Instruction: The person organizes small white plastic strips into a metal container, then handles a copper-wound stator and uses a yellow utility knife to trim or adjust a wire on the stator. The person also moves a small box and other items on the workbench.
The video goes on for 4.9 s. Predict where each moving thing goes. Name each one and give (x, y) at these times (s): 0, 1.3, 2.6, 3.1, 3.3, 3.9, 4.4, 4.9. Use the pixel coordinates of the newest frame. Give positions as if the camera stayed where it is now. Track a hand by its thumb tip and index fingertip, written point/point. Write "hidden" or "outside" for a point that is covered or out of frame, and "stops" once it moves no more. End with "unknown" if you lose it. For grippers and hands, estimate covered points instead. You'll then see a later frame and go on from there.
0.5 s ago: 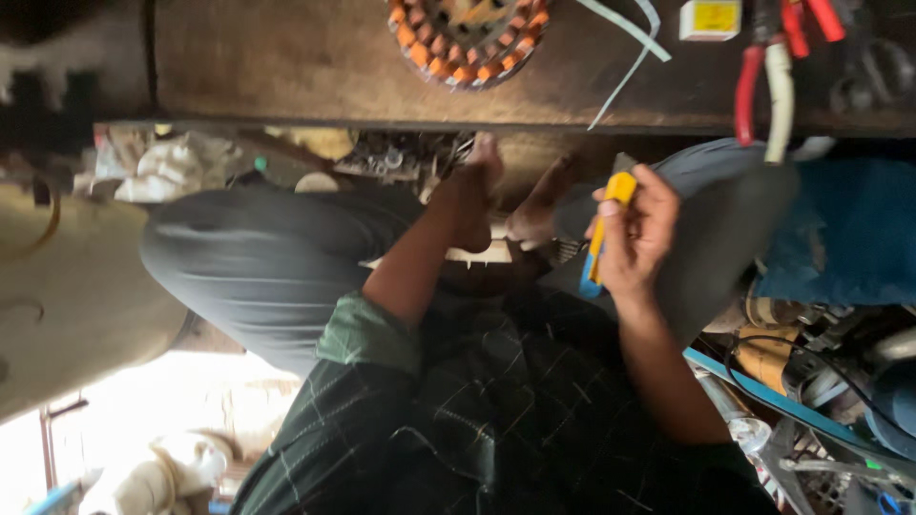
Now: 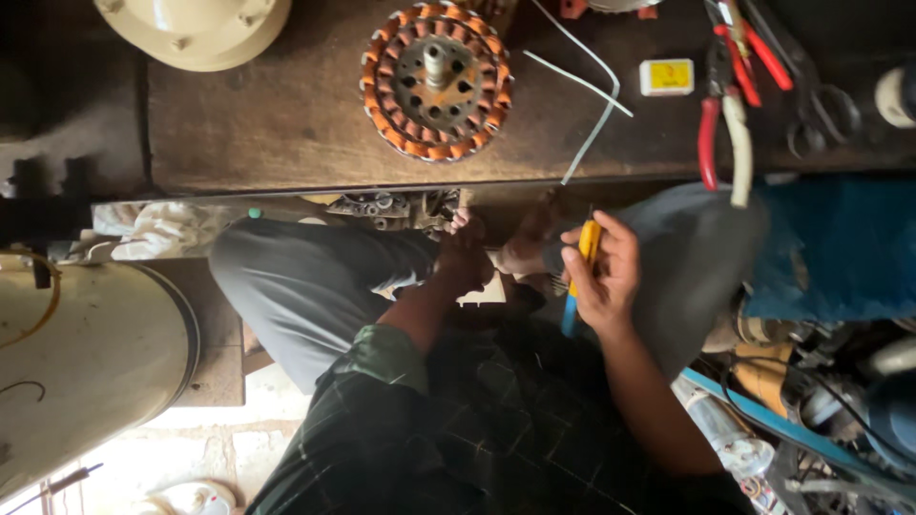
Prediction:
yellow and blue utility knife: (581, 272) (572, 264) (528, 237) (517, 229) (516, 228) (535, 241) (566, 256) (543, 250)
left hand: (482, 277)/(477, 247) (502, 255)/(497, 250) (446, 226)/(435, 208) (448, 214)/(436, 200) (446, 214)/(433, 200) (494, 144)/(492, 110) (506, 148)/(503, 120) (485, 158)/(509, 116)
right hand: (569, 252)/(599, 215) (585, 228)/(579, 213) (525, 199)/(530, 178) (516, 183)/(531, 145) (519, 178)/(529, 145) (559, 170)/(547, 158) (612, 203)/(603, 185) (564, 203)/(560, 165)

